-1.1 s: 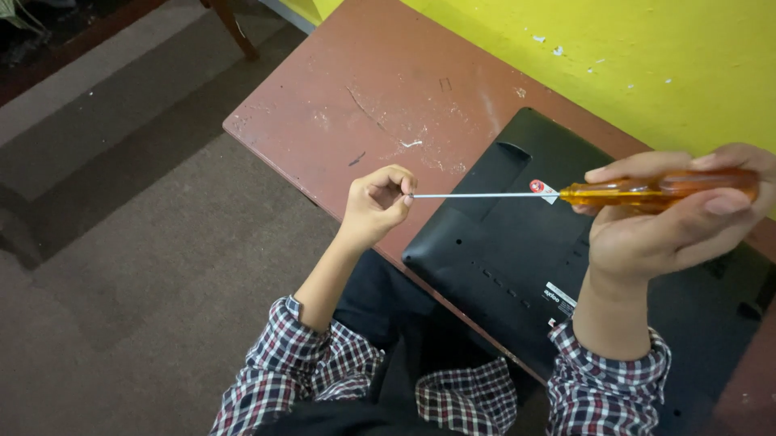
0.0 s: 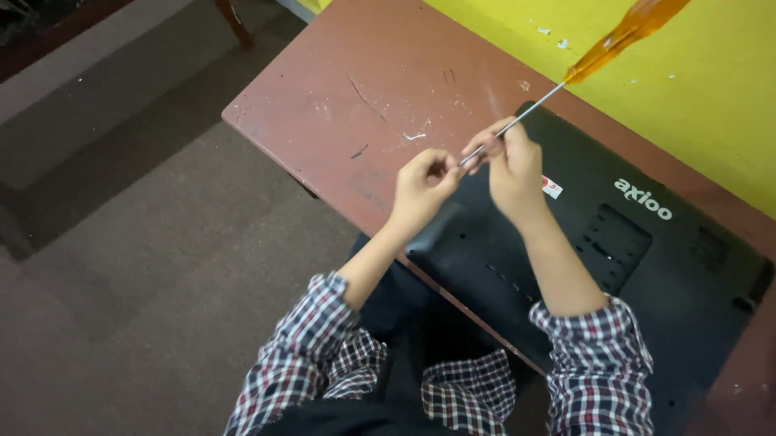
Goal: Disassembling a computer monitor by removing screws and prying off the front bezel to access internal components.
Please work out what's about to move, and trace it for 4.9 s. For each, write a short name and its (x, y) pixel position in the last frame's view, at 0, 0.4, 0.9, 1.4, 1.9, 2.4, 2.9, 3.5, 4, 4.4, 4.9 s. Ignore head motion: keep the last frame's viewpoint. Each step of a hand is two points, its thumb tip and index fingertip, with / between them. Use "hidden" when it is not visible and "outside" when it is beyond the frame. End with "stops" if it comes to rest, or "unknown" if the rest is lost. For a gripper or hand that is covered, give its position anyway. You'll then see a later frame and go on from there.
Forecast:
orange-handled screwdriver: (570, 79) (550, 84) (526, 95) (542, 113) (499, 110) (490, 113) (509, 127) (551, 111) (617, 425) (628, 387) (713, 314)
black Axioo monitor: (588, 266) (588, 266) (588, 266) (588, 266) (588, 266) (588, 266) (588, 266) (596, 259) (599, 261) (583, 247) (582, 231)
left hand: (457, 170)/(454, 166) (473, 164)/(471, 154) (470, 167)/(472, 161) (466, 157)/(474, 149) (471, 160)/(476, 159) (475, 158)/(478, 161) (478, 159)/(483, 160) (472, 214)/(479, 193) (471, 222)/(478, 210) (463, 257)/(464, 232) (507, 352)/(494, 285)
right hand: (491, 131)/(481, 143) (497, 126)/(496, 137) (482, 138)/(485, 143) (485, 146)/(496, 151) (475, 150)/(488, 146) (483, 153)/(486, 130) (489, 158)/(493, 139) (514, 127)/(520, 148) (623, 390)/(628, 352) (649, 355)/(650, 328) (712, 277)/(722, 258)

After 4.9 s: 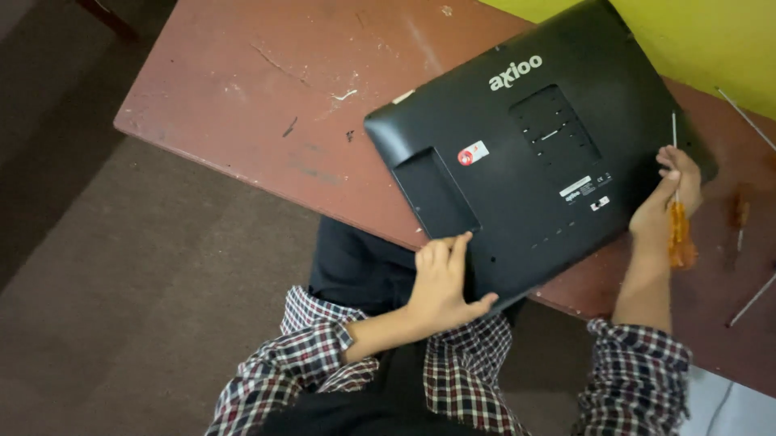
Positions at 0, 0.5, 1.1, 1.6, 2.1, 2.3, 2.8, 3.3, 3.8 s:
orange-handled screwdriver: (677, 203) (700, 160) (430, 113) (420, 121) (484, 89) (493, 79) (466, 76) (462, 84) (469, 94)
black Axioo monitor: (540, 155) (566, 157) (546, 146) stops
small black screw: hidden hidden hidden (343, 137) (381, 146) (387, 158) (383, 172) (373, 168) (364, 154)
left hand: (495, 296)/(466, 233) (541, 357)/(561, 288) (324, 368)/(365, 364) (309, 402)/(339, 427) (365, 395)/(398, 412) (382, 201)/(388, 213) (381, 179)/(390, 173) (368, 172)/(374, 167) (364, 161)/(369, 157)
right hand: (670, 168)/(675, 147) (712, 129)/(714, 116) (394, 111)/(380, 124) (383, 123)/(373, 132) (445, 99)/(423, 121) (461, 93)/(435, 120) (433, 97)/(418, 128) (427, 105)/(411, 133) (427, 108)/(408, 127)

